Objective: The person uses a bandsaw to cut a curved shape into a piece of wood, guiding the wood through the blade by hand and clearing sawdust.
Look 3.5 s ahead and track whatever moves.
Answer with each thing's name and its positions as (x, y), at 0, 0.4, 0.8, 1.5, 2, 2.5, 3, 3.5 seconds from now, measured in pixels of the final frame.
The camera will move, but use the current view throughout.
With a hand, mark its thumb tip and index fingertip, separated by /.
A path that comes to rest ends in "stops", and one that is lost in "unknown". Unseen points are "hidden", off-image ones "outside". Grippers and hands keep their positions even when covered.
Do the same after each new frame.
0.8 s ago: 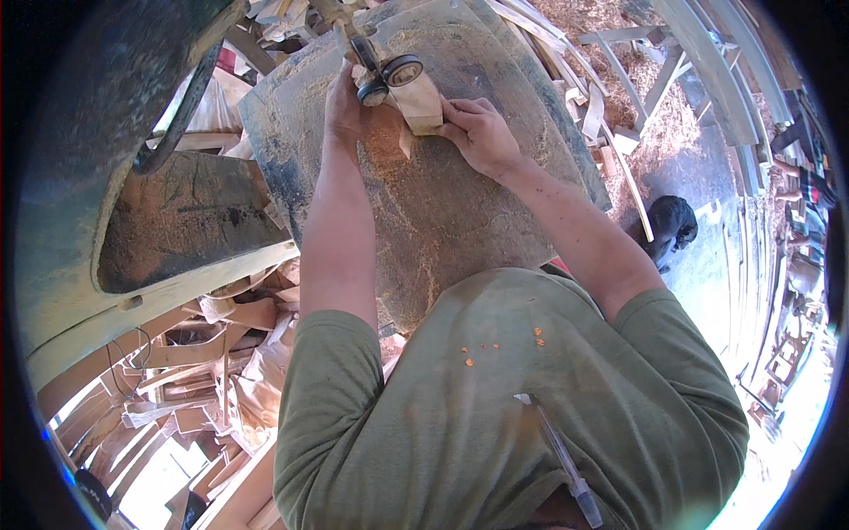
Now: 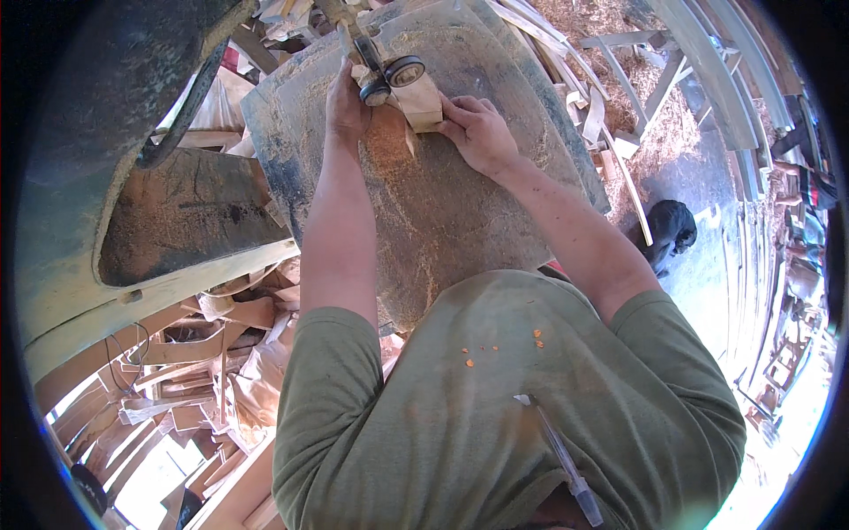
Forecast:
curved light wood block: (415, 99) (415, 101) (420, 91) (426, 64) (417, 62) (415, 62) (422, 74) (445, 51)
left hand: (344, 61)/(366, 52) (345, 64)/(366, 58) (353, 61)/(368, 57) (378, 163)/(375, 168) (411, 152)/(401, 162) (339, 263)/(336, 267) (348, 294)/(349, 296) (352, 288)/(352, 290)
right hand: (439, 126)/(435, 95) (440, 125)/(431, 97) (446, 113)/(441, 89) (439, 50)/(433, 37) (433, 46)/(432, 43) (440, 61)/(447, 36) (445, 59)/(455, 50) (474, 49)/(482, 35)

